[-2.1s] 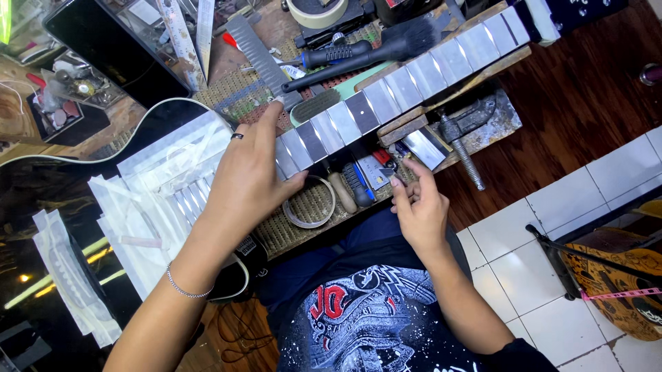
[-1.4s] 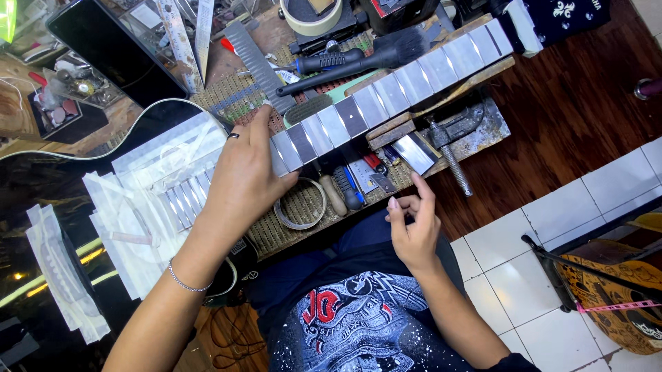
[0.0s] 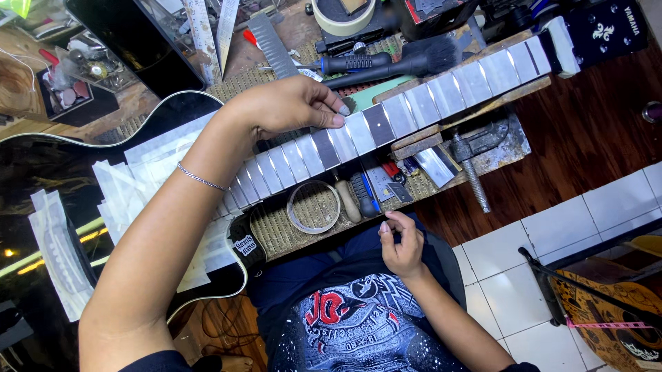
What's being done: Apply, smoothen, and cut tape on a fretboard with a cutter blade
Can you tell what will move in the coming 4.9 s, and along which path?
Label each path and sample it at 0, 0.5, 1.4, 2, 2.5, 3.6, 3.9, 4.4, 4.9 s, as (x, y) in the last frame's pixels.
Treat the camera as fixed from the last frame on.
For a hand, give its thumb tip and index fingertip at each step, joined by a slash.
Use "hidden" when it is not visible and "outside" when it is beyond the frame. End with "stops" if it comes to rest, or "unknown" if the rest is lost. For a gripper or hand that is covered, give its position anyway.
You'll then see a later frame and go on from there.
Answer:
left hand: (341, 121)/(340, 110) (335, 125)/(341, 108) (347, 115)/(355, 98) (305, 124)/(316, 106) (307, 141)/(318, 128) (310, 137)/(325, 122) (329, 115)/(345, 109) (331, 115)/(349, 109) (338, 118)/(353, 117)

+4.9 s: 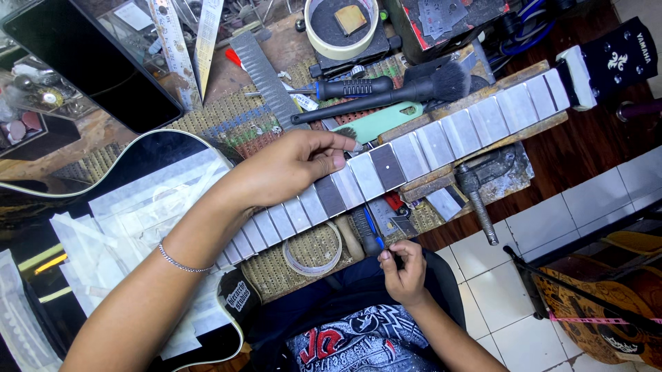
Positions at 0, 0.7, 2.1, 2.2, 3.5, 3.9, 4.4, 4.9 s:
masking tape strip: (349, 187) (349, 187) (341, 196) (341, 195) (374, 246) (387, 229) stops
left hand: (344, 158)/(358, 154) (343, 158)/(351, 139) (340, 158)/(338, 151) (339, 151)/(333, 140) (332, 162)/(339, 146) (335, 153)/(340, 146) (347, 156)/(350, 144) (346, 153)/(352, 144)
right hand: (386, 252)/(391, 249) (387, 251)/(394, 247) (387, 254)/(397, 246) (387, 254)/(397, 245) (369, 242)/(366, 251) (386, 232)/(374, 230) (387, 237)/(378, 225) (389, 237)/(380, 226)

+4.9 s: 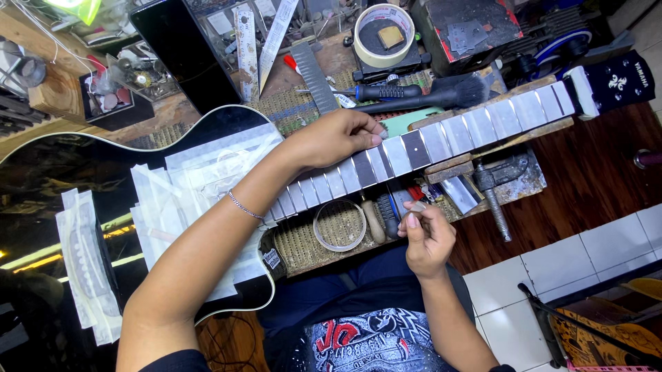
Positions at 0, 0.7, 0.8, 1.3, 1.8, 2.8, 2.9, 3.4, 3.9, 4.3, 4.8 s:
masking tape strip: (415, 207) (411, 206) (411, 206) (391, 195) (391, 229) hidden hidden hidden (395, 229) (347, 235) (286, 242)
left hand: (381, 138)/(385, 134) (374, 134)/(379, 120) (376, 133)/(381, 118) (402, 187)/(402, 167) (437, 191)/(447, 176) (394, 266)/(442, 270) (397, 261)/(438, 249) (398, 255)/(424, 232) (351, 209)/(359, 177) (218, 173)/(229, 163) (226, 174)/(234, 163)
right hand: (413, 215)/(405, 207) (411, 215)/(403, 207) (411, 215)/(403, 206) (393, 197)/(383, 212) (401, 224)/(399, 245) (408, 251)/(411, 220) (409, 243)/(412, 225) (416, 260)/(430, 271) (392, 238)/(393, 213) (327, 266)/(339, 281) (296, 243)/(282, 237)

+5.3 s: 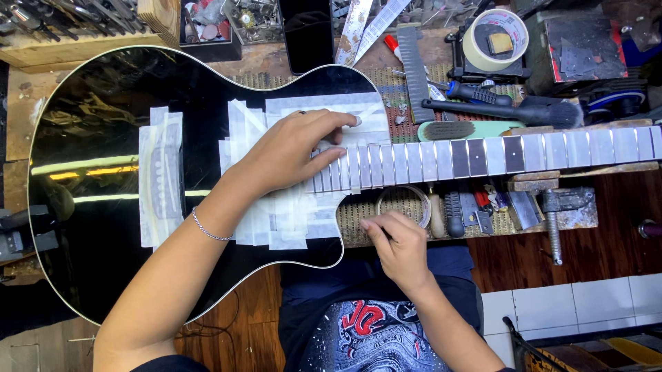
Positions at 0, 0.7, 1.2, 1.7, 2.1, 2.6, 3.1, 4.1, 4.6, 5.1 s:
left hand: (341, 150)/(356, 123) (330, 114)/(340, 95) (314, 93)/(321, 78) (318, 102)/(325, 84) (323, 108)/(332, 87) (419, 126)/(436, 112) (438, 134)/(459, 126) (436, 139)/(448, 131) (444, 133)/(450, 125) (440, 137)/(464, 120)
right hand: (364, 219)/(360, 226) (364, 220)/(363, 205) (353, 225)/(364, 219) (371, 212)/(370, 197) (353, 217)/(354, 207) (361, 221)/(357, 212) stops

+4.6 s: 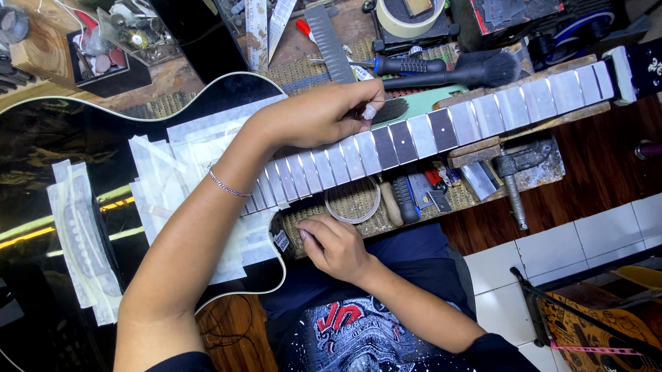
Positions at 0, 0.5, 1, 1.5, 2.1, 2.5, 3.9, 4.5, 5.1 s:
left hand: (365, 126)/(368, 116) (361, 131)/(380, 108) (353, 86)/(345, 73) (357, 133)/(370, 114) (362, 140)/(372, 114) (369, 134)/(376, 107) (284, 154)/(288, 139) (289, 154)/(297, 132) (285, 155)/(290, 127)

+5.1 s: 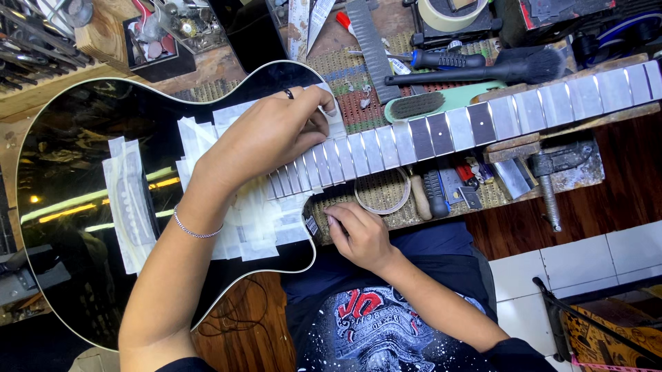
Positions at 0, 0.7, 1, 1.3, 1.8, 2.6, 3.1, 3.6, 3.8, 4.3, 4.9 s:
masking tape strip: (333, 162) (333, 162) (333, 162) (334, 163) (342, 230) (332, 207) (390, 210) (445, 176) (462, 192) hidden hidden
masking tape strip: (404, 143) (404, 143) (404, 143) (404, 143) (404, 143) (404, 143) (404, 143) (404, 143) (404, 145) (411, 157) (407, 188)
left hand: (321, 141)/(328, 113) (320, 136)/(325, 128) (319, 141)/(322, 125) (321, 148)/(327, 127) (335, 236)/(334, 219) (337, 136)/(344, 122) (328, 113)/(329, 102) (384, 132)/(399, 106) (401, 130)/(413, 111) (406, 160)/(418, 155) (432, 241)/(426, 237)
right hand: (329, 217)/(324, 212) (330, 216)/(324, 211) (329, 216)/(323, 212) (329, 216)/(323, 212) (339, 232)/(354, 205) (329, 226)/(335, 203) (381, 209)/(384, 222) (446, 188)/(440, 180) (472, 175)/(459, 200) (471, 166)/(460, 190) (458, 169)/(447, 169)

